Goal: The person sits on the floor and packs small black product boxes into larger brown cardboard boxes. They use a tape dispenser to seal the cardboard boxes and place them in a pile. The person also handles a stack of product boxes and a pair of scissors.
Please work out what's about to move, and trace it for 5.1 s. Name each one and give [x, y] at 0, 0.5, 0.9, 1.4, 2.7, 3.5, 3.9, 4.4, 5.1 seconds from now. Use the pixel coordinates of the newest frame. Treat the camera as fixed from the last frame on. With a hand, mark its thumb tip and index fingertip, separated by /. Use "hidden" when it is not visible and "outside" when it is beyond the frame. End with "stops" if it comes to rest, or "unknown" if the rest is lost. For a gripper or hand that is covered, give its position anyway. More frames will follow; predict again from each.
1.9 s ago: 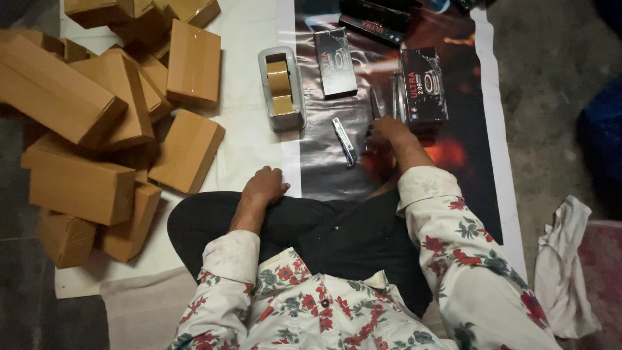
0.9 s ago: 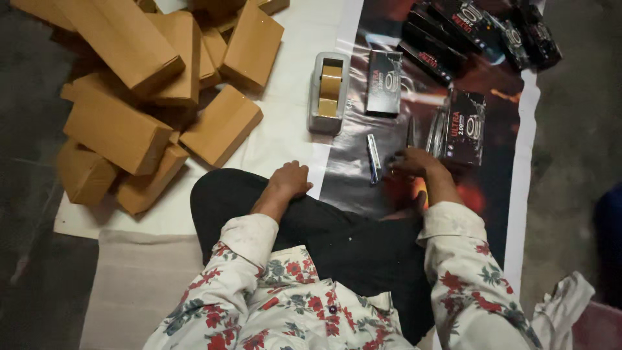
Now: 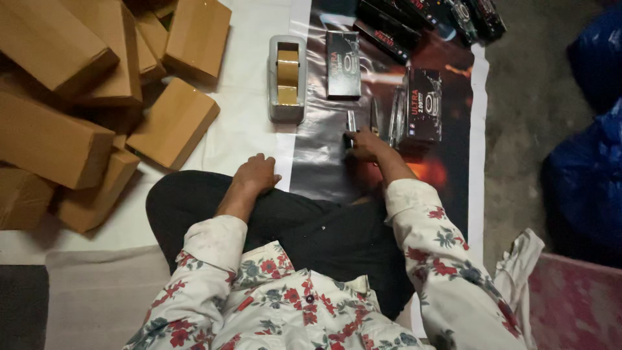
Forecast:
blue and white utility knife: [351, 129] [346, 118] [339, 101] stops
black ULTRA product box: [343, 64] [343, 64] [343, 64] [343, 64] [343, 64] [343, 64] [338, 79] stops
flat black ULTRA pack: [425, 104] [425, 104] [425, 104] [425, 104] [425, 104] [425, 104] [425, 104] [425, 104] [474, 75]
left hand: [280, 178]/[270, 167] [292, 157]/[288, 131] [295, 148]/[289, 117] [295, 145]/[283, 128] [291, 139]/[270, 108] [295, 142]/[267, 113] [294, 144]/[268, 115] [293, 145]/[272, 125] [295, 149]/[282, 131]
right hand: [349, 153]/[345, 132] [320, 128]/[333, 100] [295, 130]/[301, 110] [297, 135]/[308, 113] [312, 134]/[325, 109] [320, 102]/[336, 74] [319, 113]/[334, 86] [374, 110]/[388, 89] [495, 98]/[470, 75]

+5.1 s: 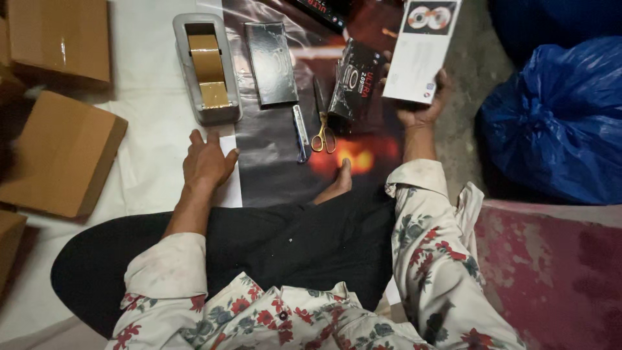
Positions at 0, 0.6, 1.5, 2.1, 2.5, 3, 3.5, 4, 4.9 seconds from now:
flat black ULTRA pack: [421, 49] [314, 60] [242, 102] [244, 104] [211, 114] [231, 131] [248, 110] [247, 118] [220, 155]
flat black ULTRA pack: hidden hidden hidden hidden hidden hidden hidden [350, 58] [243, 93]
left hand: [237, 153]/[214, 133] [249, 136]/[245, 134] [227, 113]/[239, 117] [231, 120]/[233, 101] [238, 124]/[244, 112] [227, 117]/[229, 116] [236, 126]/[233, 128] [227, 123]/[226, 113] [228, 115]/[234, 121]
right hand: [444, 73]/[414, 46] [353, 83]/[339, 76] [285, 96]/[270, 102] [281, 96]/[271, 95] [247, 140]/[238, 124] [256, 123]/[255, 118] [273, 103]/[280, 104] [326, 77]/[348, 56] [278, 87]/[269, 97]

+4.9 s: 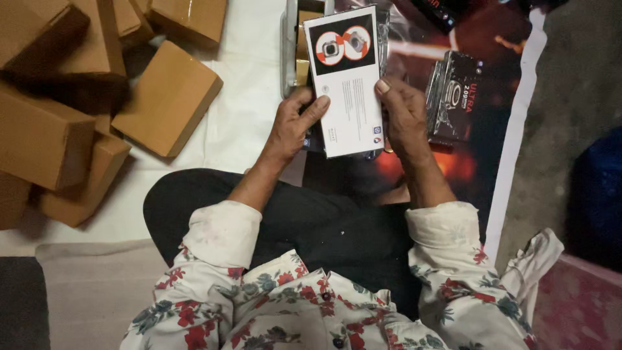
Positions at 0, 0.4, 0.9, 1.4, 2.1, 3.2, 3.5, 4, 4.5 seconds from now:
flat black ULTRA pack: [346, 83] [318, 93] [337, 118] [347, 115] [342, 107] hidden hidden hidden hidden
flat black ULTRA pack: hidden hidden [455, 91] [503, 54] [393, 81] [320, 109] [321, 115] [325, 117] [323, 112]
flat black ULTRA pack: hidden hidden hidden hidden hidden [453, 97] [454, 75] [468, 56] [374, 72]
left hand: [326, 101]/[327, 108] [324, 110]/[330, 103] [342, 135]/[308, 74] [345, 128]/[341, 79] [336, 114]/[335, 80] [326, 119]/[325, 106] [329, 122]/[333, 109] [331, 123]/[334, 113] [321, 116]/[330, 106]
right hand: [384, 84]/[370, 93] [334, 122]/[333, 110] [430, 113]/[482, 99] [530, 93]/[476, 61] [382, 97]/[386, 83] [426, 99]/[474, 77] [438, 92]/[478, 80] [494, 66]/[464, 48] [394, 78]/[386, 58]

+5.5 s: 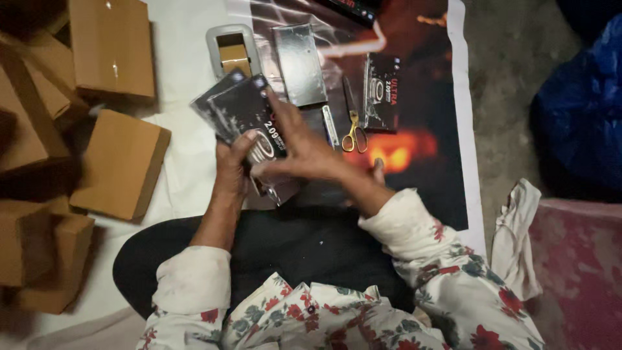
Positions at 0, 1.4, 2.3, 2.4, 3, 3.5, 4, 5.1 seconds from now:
gold-handled scissors: [353, 122] [353, 122] [353, 122] [353, 122] [353, 122] [353, 122] [352, 110] [333, 134]
stack of flat black ULTRA packs: [382, 92] [319, 72] [322, 130] [338, 132] [378, 73] [370, 68] [381, 69] [369, 75]
flat black ULTRA pack: [255, 131] [272, 143] hidden hidden hidden hidden hidden hidden
left hand: [250, 135]/[247, 113] [250, 137]/[259, 122] [287, 110]/[307, 95] [312, 107]/[320, 94] [294, 166]/[287, 155] [294, 163]/[284, 150] [352, 134]/[348, 120] [362, 94]/[335, 72]
right hand: [262, 167]/[276, 95] [343, 62]/[334, 58] [328, 148]/[344, 95] [342, 141]/[345, 94] [387, 63]/[383, 66] [355, 97]/[404, 48] [380, 83]/[386, 71] [384, 79]/[376, 74]

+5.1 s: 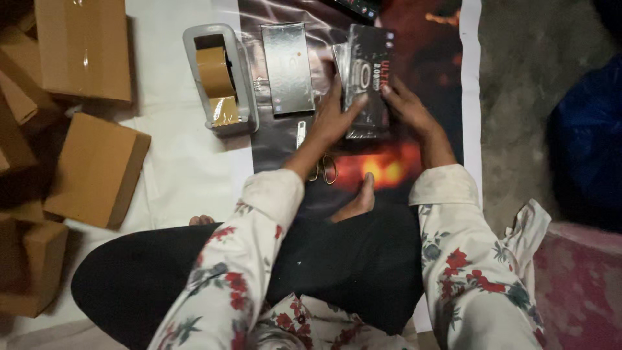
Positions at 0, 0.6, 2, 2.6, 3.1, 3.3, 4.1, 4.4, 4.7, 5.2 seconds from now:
blue and white utility knife: [301, 138] [301, 138] [301, 138] [301, 138] [301, 138] [301, 138] [283, 150] [281, 150] [289, 148] [296, 146]
stack of flat black ULTRA packs: [367, 83] [354, 71] [354, 54] [353, 64] [353, 55] [355, 48] [355, 61] stops
left hand: [362, 101]/[335, 74] [360, 133]/[326, 76] [326, 109]/[310, 93] [299, 124]/[313, 102] [308, 137]/[313, 99] [290, 150]/[295, 109] [256, 166]/[244, 151] [256, 163]/[244, 148] [256, 168]/[247, 151] [258, 173]/[248, 157]
right hand: [387, 85]/[379, 78] [370, 74]/[360, 68] [326, 114]/[362, 56] [333, 111]/[370, 64] [333, 101]/[365, 51] [331, 96]/[362, 53] [302, 134]/[313, 109] [293, 145]/[303, 113] [291, 151]/[299, 118] [308, 144]/[312, 139]

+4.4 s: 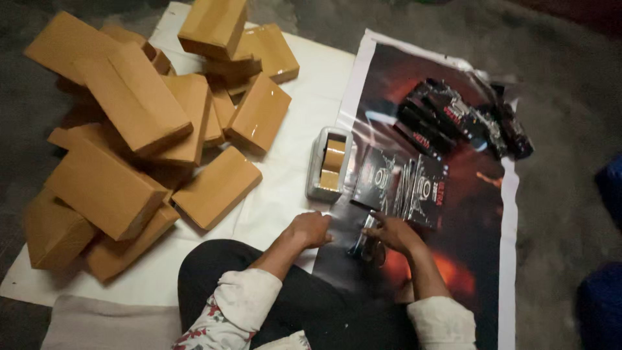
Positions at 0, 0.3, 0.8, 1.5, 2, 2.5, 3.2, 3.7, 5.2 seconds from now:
left hand: [331, 239]/[323, 225] [328, 243]/[323, 228] [327, 248]/[321, 233] [324, 250]/[321, 233] [337, 289]/[354, 263] [336, 264]/[349, 237] [339, 265]/[344, 241] [340, 263]/[343, 240] [335, 252]/[337, 235]
right hand: [365, 235]/[373, 215] [363, 239]/[371, 218] [371, 239]/[373, 236] [372, 237]/[370, 228] [364, 256]/[362, 248] [365, 219]/[365, 199] [354, 197]/[380, 173] [356, 201]/[377, 180] [368, 245]/[372, 225]

